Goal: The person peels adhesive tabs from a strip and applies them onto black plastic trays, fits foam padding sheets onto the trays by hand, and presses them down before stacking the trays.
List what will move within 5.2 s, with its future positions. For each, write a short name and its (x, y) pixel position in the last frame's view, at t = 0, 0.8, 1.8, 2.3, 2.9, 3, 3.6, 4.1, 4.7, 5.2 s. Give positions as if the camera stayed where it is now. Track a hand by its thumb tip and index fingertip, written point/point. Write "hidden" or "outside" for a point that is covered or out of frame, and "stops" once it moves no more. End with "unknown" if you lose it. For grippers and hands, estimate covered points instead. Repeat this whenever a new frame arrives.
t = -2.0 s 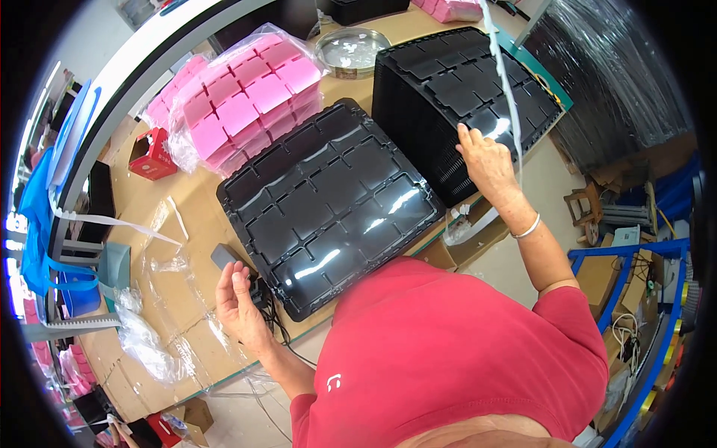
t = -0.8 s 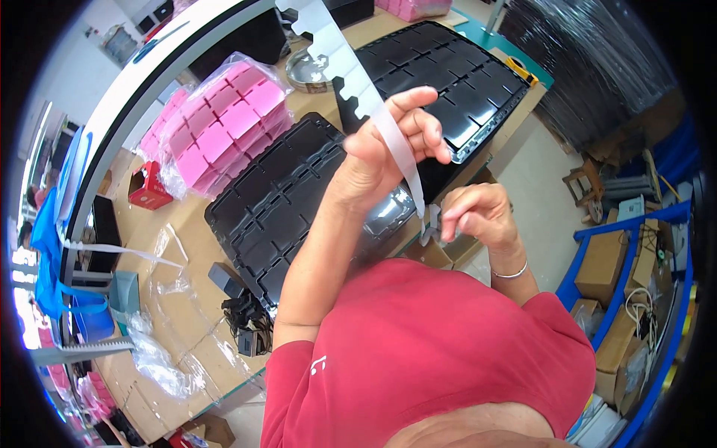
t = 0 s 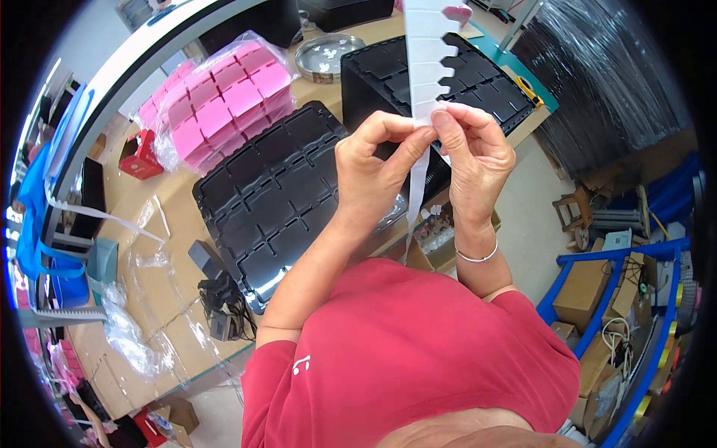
white adhesive tab strip: (425, 73) (523, 115) (486, 85) (490, 80) (488, 69) (495, 67) (478, 73) (488, 74) (485, 68) (485, 69)
small white adhesive tab: (432, 111) (320, 122) (317, 119) (319, 119) (323, 105) (326, 111) (317, 117) stops
left hand: (426, 133)/(417, 129) (468, 217)/(454, 201) (437, 169)/(426, 161) (441, 161)/(433, 158) (450, 161)/(440, 158) (456, 161)/(444, 160) (439, 155)/(428, 157) (443, 150)/(435, 150) (438, 150)/(429, 146) unknown
right hand: (433, 119)/(444, 103) (320, 115)/(321, 111) (316, 119)/(313, 114) (315, 120)/(314, 115) (321, 105)/(320, 102) (326, 107)/(325, 103) (314, 118)/(312, 113) (314, 118)/(313, 107) (318, 112)/(313, 110) (316, 112)/(313, 109)

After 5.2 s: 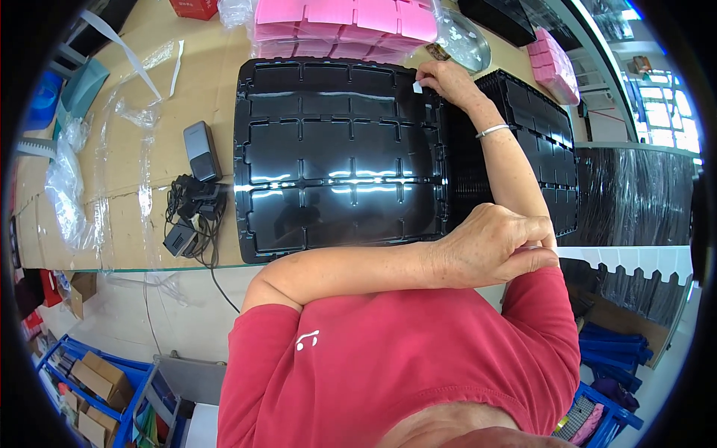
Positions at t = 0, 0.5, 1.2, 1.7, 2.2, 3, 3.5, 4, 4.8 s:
white adhesive tab strip: (619, 258) (619, 259) (606, 208) (600, 201) (606, 306) (608, 266) (604, 249) (577, 228) (592, 228)
small white adhesive tab: hidden hidden hidden (586, 221) (600, 177) (286, 82) (287, 79) (279, 85) (293, 56)
right hand: (422, 82)/(420, 77) (420, 81)/(418, 79) (500, 245)/(504, 241) (577, 226)/(587, 223) (587, 190)/(580, 175) (285, 80)/(286, 72) (287, 87)/(285, 73) (277, 79)/(283, 76) (297, 51)/(305, 51)

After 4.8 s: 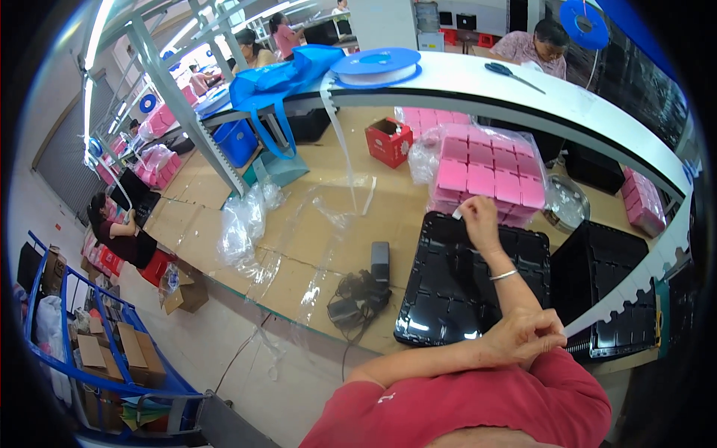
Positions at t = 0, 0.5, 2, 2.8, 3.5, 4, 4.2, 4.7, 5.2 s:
white adhesive tab strip: (627, 289) (644, 246) (616, 396) (626, 366) (626, 364) (632, 301) (630, 290) (626, 280) (630, 353)
small white adhesive tab: (457, 214) (564, 385) hidden hidden hidden hidden hidden hidden hidden
small white adhesive tab: hidden hidden hidden hidden hidden hidden hidden (600, 385) (429, 323)
left hand: (557, 341)/(556, 335) (578, 320)/(574, 318) (593, 445)/(589, 430) (606, 410)/(598, 398) (603, 409)/(595, 398) (594, 341)/(593, 336) (595, 336)/(587, 331) (588, 329)/(584, 325) (587, 397)/(581, 386)
right hand: (460, 211)/(464, 212) (570, 380)/(572, 377) (533, 338)/(538, 335) (523, 338)/(528, 327) (529, 330)/(531, 329) (577, 378)/(577, 365) (611, 341)/(622, 326) (608, 374)/(609, 374) (433, 318)/(437, 314)

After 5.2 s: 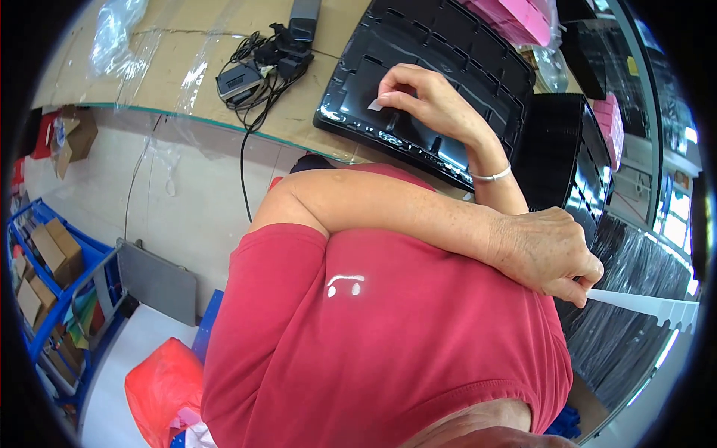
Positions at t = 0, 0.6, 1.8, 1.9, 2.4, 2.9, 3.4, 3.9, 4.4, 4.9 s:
white adhesive tab strip: (641, 304) (650, 271) (646, 280) (652, 258) (645, 183) stops
pink foam padding sheet: (515, 11) (515, 11) (515, 11) (515, 11) (515, 11) outside stops
left hand: (573, 304)/(568, 285) (582, 270)/(575, 253) (577, 277)/(576, 258) (583, 262)/(585, 244) (500, 54)/(515, 36) (461, 0)/outside outside outside outside outside
right hand: (383, 100)/(388, 96) (367, 109)/(376, 98) (523, 202)/(530, 193) (526, 247)/(540, 238) (513, 97)/(523, 87) (491, 22)/(503, 3) (494, 15)/(508, 4) (490, 15)/(502, 1) (488, 20)/outside (493, 19)/(500, 5)

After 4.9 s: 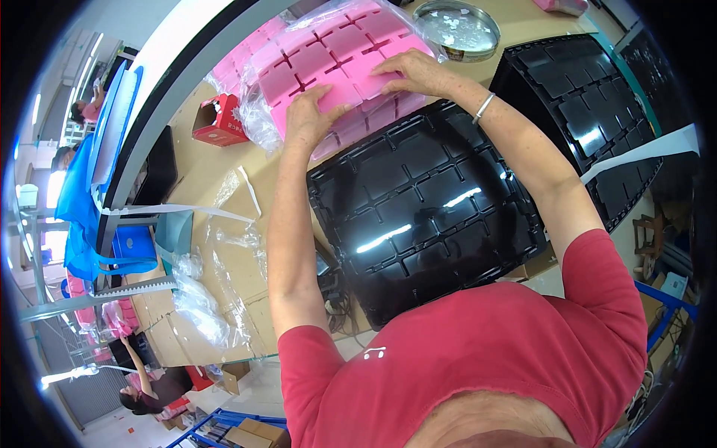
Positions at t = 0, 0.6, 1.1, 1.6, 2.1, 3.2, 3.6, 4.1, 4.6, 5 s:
pink foam padding sheet: (339, 62) (338, 65) (405, 213) (434, 238) (420, 216) (430, 217) (415, 222) (381, 155) (419, 208) (419, 216)
left hand: (350, 108)/(328, 86) (335, 115)/(321, 88) (402, 283)/(408, 273) (386, 286)/(389, 279) (392, 272)/(395, 265) (401, 273)/(403, 265) (376, 249)/(381, 240) (321, 200)/(322, 190) (393, 265)/(395, 257) (397, 270)/(398, 262)
right hand: (386, 90)/(372, 69) (406, 78)/(399, 72) (491, 246)/(489, 232) (515, 234)/(512, 233) (502, 214)/(498, 211) (522, 220)/(511, 214) (505, 168)/(497, 166) (517, 101)/(510, 94) (504, 208)/(500, 206) (507, 217)/(503, 214)

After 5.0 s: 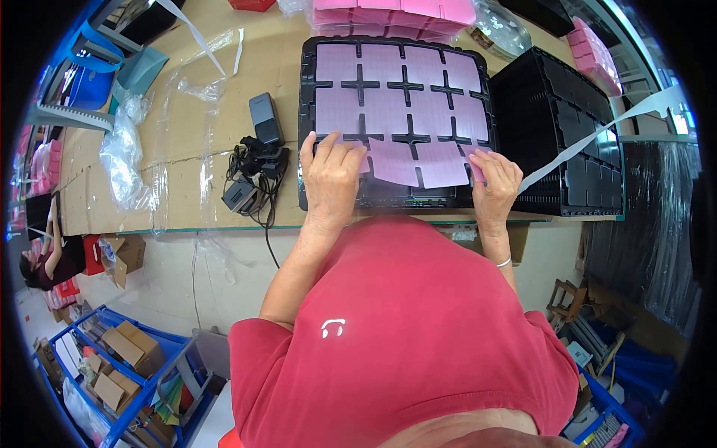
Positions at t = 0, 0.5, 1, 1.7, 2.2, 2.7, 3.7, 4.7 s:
left hand: (354, 157)/(359, 148) (350, 145)/(352, 138) (343, 154)/(351, 140) (379, 219)/(363, 159) (359, 219)/(326, 155) (332, 221)/(329, 174) (376, 110)/(348, 67) (350, 76)/(328, 52)
right hand: (475, 162)/(474, 155) (474, 154)/(472, 147) (474, 165)/(469, 154) (437, 208)/(459, 167) (456, 211)/(481, 171) (465, 216)/(477, 185) (428, 86)/(456, 65) (447, 78)/(464, 60)

